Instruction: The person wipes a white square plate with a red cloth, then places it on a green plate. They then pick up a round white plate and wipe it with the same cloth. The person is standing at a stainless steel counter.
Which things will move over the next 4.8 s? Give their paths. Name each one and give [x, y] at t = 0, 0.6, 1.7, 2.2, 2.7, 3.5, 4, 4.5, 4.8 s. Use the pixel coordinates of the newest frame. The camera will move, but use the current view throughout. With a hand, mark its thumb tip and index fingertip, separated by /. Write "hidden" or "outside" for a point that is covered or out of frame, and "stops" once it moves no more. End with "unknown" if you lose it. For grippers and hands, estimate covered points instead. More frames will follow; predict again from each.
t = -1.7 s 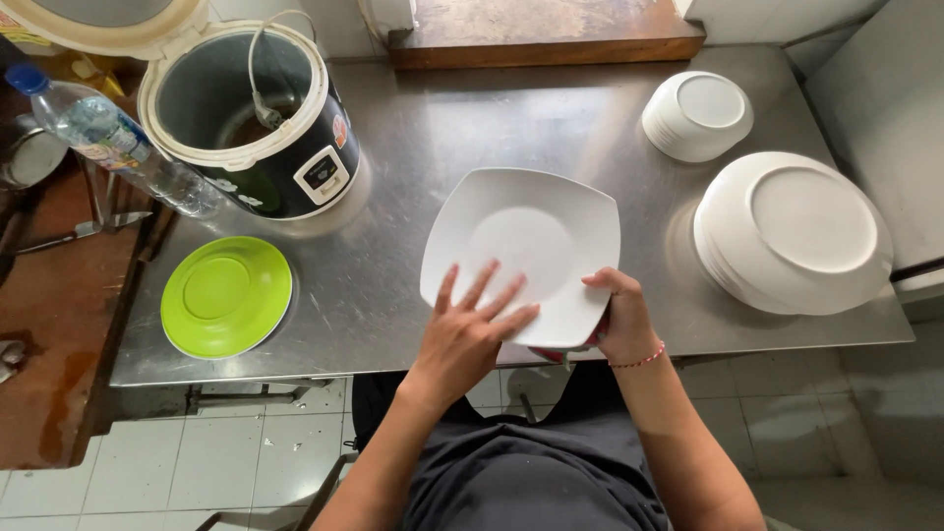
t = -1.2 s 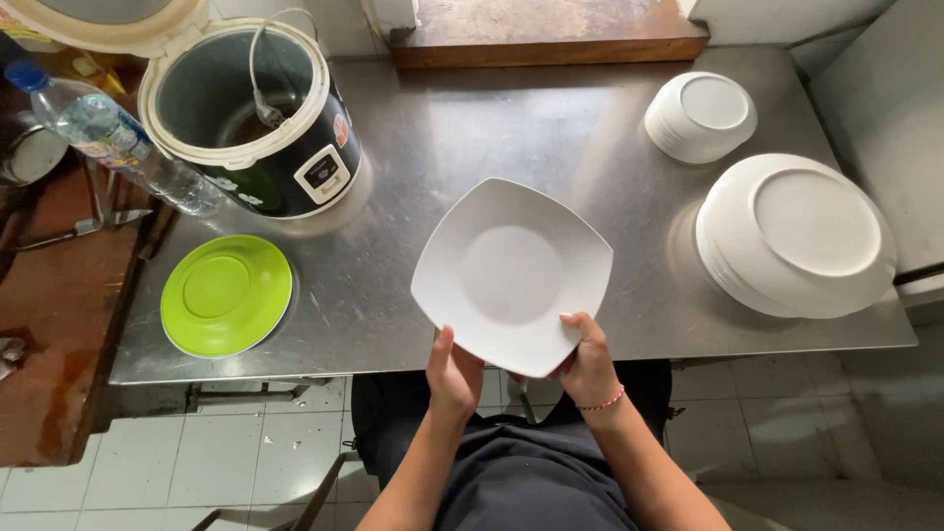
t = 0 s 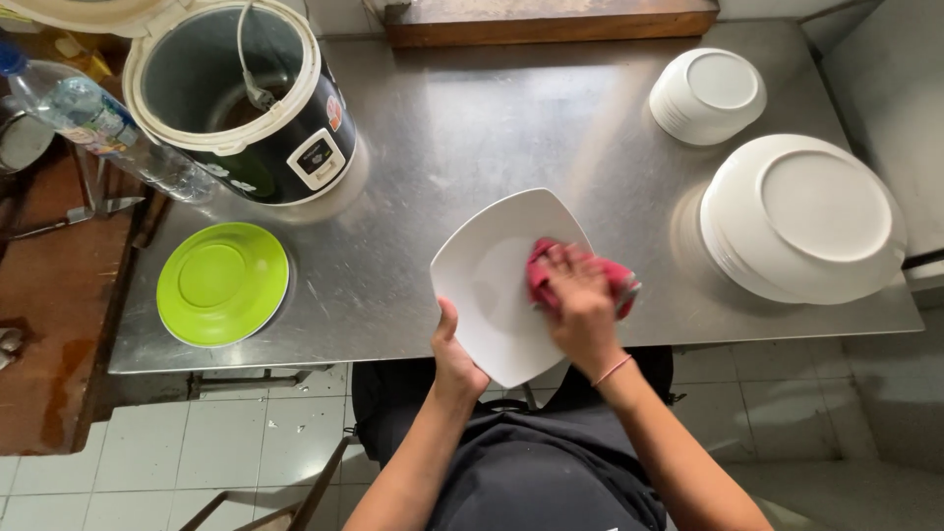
white square plate: [513, 288] [519, 272] [517, 270] [521, 272] [528, 302] [529, 289] [532, 285] [523, 285] [532, 293]
red cloth: [578, 277] [508, 340] [573, 225] [566, 226] [544, 265] [542, 240] [495, 278] [492, 286] [526, 247]
left hand: [438, 285]/[483, 270] [446, 286]/[505, 290] [438, 262]/[489, 245] [447, 279]/[495, 259] [452, 300]/[503, 286] [462, 290]/[508, 277] [445, 288]/[490, 269] [440, 287]/[497, 265] [452, 294]/[507, 277]
right hand: [533, 299]/[542, 259] [489, 386]/[470, 331] [555, 250]/[557, 213] [548, 250]/[555, 228] [521, 276]/[528, 266] [514, 254]/[522, 220] [465, 316]/[461, 278] [469, 327]/[462, 290] [504, 270]/[507, 246]

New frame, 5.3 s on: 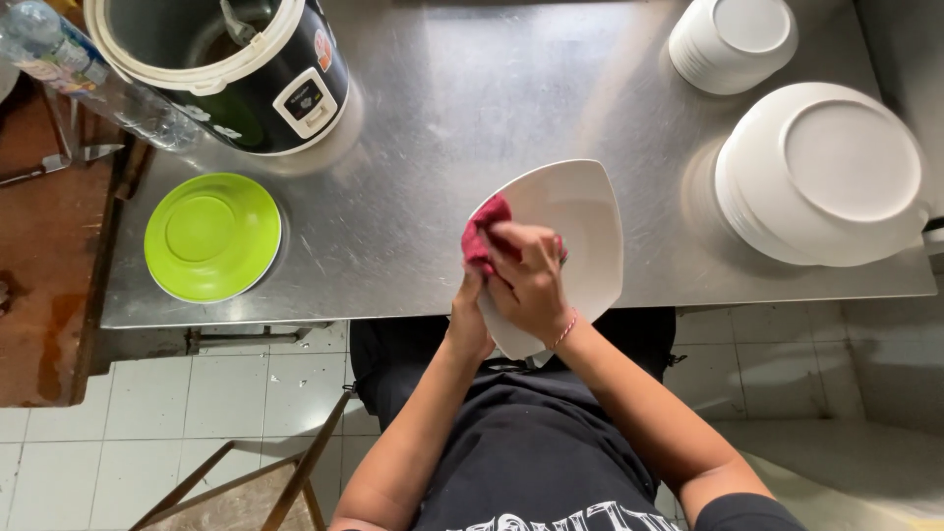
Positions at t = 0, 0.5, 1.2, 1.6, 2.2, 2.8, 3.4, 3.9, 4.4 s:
red cloth: [494, 239] [496, 246] [583, 217] [576, 223] [576, 212] [511, 267] [542, 247] [565, 227] [505, 240]
right hand: [481, 269]/[482, 253] [486, 274]/[496, 261] [578, 191]/[590, 186] [573, 214]/[580, 195] [567, 216]/[579, 190] [504, 282]/[504, 266] [539, 251]/[538, 241] [560, 233]/[564, 221] [509, 258]/[503, 240]

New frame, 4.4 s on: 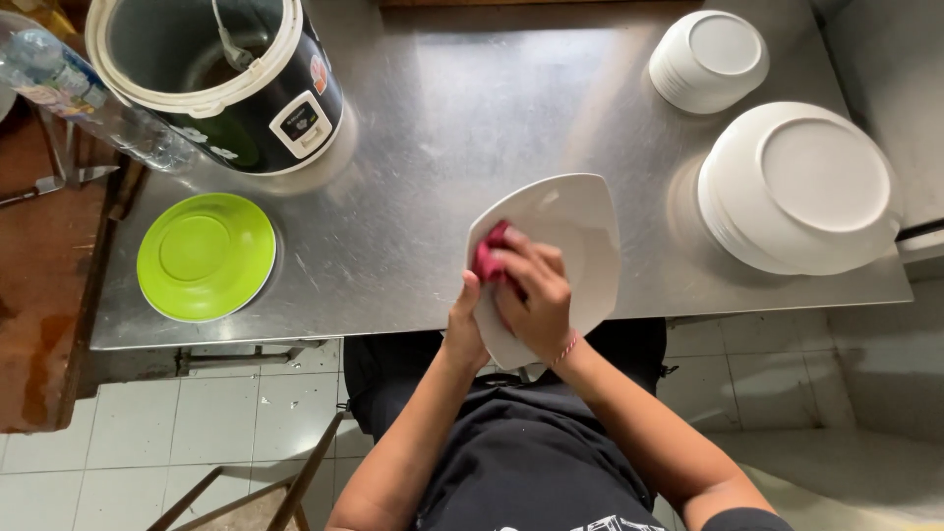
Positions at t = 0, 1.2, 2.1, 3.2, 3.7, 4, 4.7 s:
white square plate: [543, 267] [529, 252] [508, 244] [507, 253] [517, 261] [530, 267] [535, 280]
red cloth: [494, 254] [477, 280] [510, 330] [576, 244] [585, 223] [491, 283] [574, 197]
left hand: [460, 268]/[511, 248] [441, 253]/[502, 254] [419, 258]/[463, 229] [416, 264]/[464, 234] [436, 268]/[483, 242] [443, 276]/[492, 252] [495, 311]/[506, 269]
right hand: [498, 271]/[492, 254] [468, 314]/[465, 284] [502, 349]/[494, 339] [577, 260]/[569, 254] [581, 232]/[581, 221] [491, 299]/[483, 295] [568, 211]/[572, 189]

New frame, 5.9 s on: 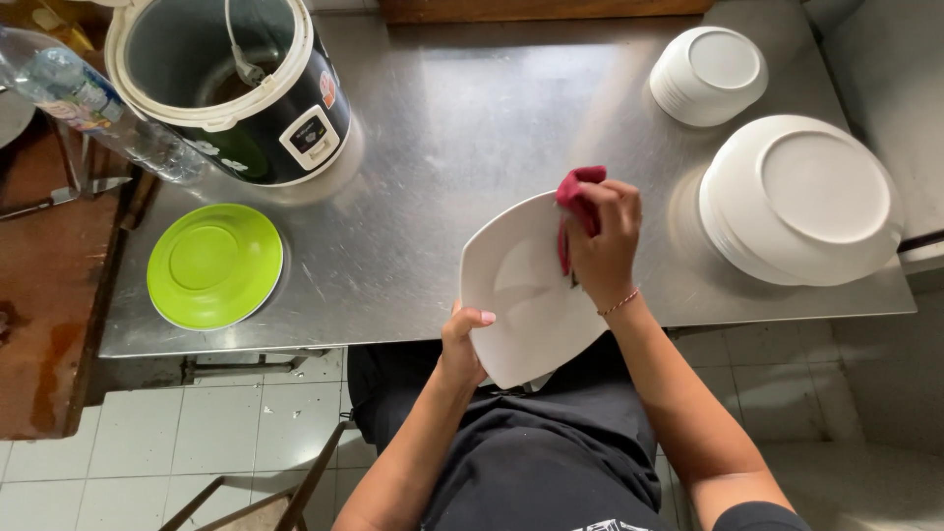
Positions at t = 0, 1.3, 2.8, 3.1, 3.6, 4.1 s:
white square plate: [535, 286] [532, 279] [529, 270] [508, 262] [500, 268] [488, 271]
red cloth: [578, 204] [491, 284] [493, 313] [573, 244] [558, 283] [517, 321]
left hand: [496, 319]/[507, 273] [478, 301]/[498, 260] [451, 281]/[503, 257] [426, 270]/[470, 240] [423, 276]/[461, 249] [406, 286]/[448, 261]
right hand: [572, 208]/[580, 191] [493, 303]/[486, 291] [493, 337]/[481, 323] [571, 261]/[567, 246] [553, 301]/[542, 300] [516, 338]/[507, 343]

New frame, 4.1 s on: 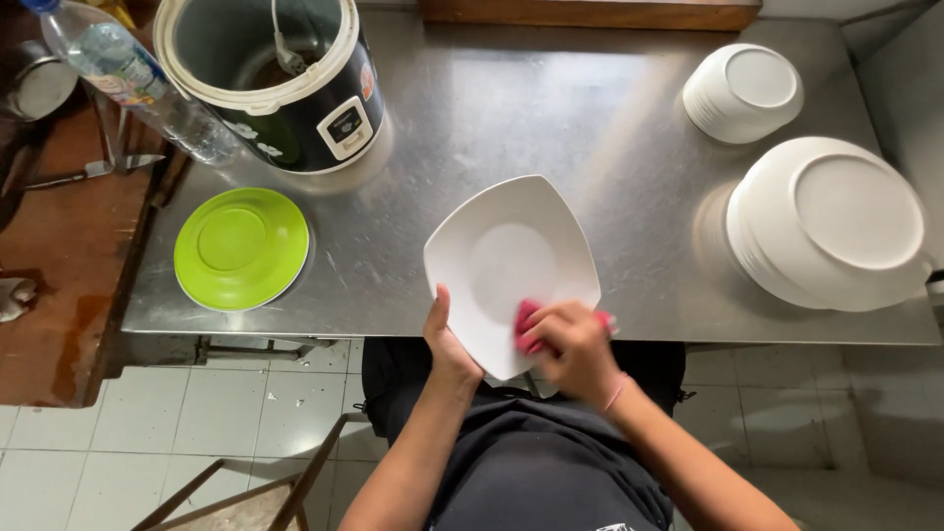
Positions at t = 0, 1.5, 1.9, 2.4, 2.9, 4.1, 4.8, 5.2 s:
white square plate: [512, 274] [463, 264] [498, 285] [535, 269] [478, 199] [237, 246] [226, 249] [221, 249]
red cloth: [537, 326] [480, 313] [482, 230] [607, 280] [547, 281] [358, 247] [343, 248] [358, 250]
left hand: [431, 283]/[472, 262] [382, 282]/[439, 257] [481, 292]/[490, 284] [522, 341]/[532, 268] [388, 280]/[352, 190] [171, 274]/[181, 272] [197, 263]/[185, 280] [195, 263]/[177, 281]
right hand: [534, 343]/[526, 347] [488, 330]/[480, 329] [488, 235]/[480, 222] [627, 216]/[568, 229] [557, 197]/[529, 199] [301, 213]/[314, 211] [284, 217]/[299, 204] [322, 232]/[326, 222]

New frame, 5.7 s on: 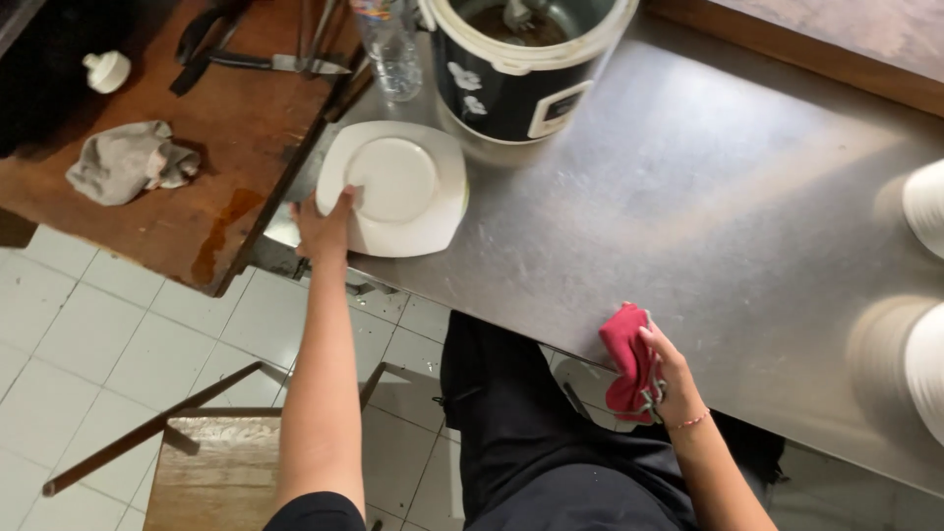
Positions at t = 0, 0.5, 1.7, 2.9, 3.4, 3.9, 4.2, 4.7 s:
white square plate: [392, 187] [440, 171] stops
red cloth: [630, 358] [675, 371] [861, 292] [871, 362] [878, 360] [882, 353] [899, 359] [919, 331]
small round white plate: [934, 204] [934, 204] [934, 204] outside outside outside [908, 207] [844, 245]
left hand: [352, 186]/[320, 191] [367, 178]/[332, 184] [861, 224]/[891, 195] [937, 248]/outside outside [874, 189]/[886, 163] [819, 204]/[817, 188] [751, 203]/[780, 206]
right hand: [641, 330]/[638, 309] [708, 349]/[692, 341] [816, 286]/[833, 249] [826, 356]/[849, 323] [836, 347]/[860, 319] [830, 342]/[863, 309] [859, 341]/[892, 316] [924, 321]/[931, 316]

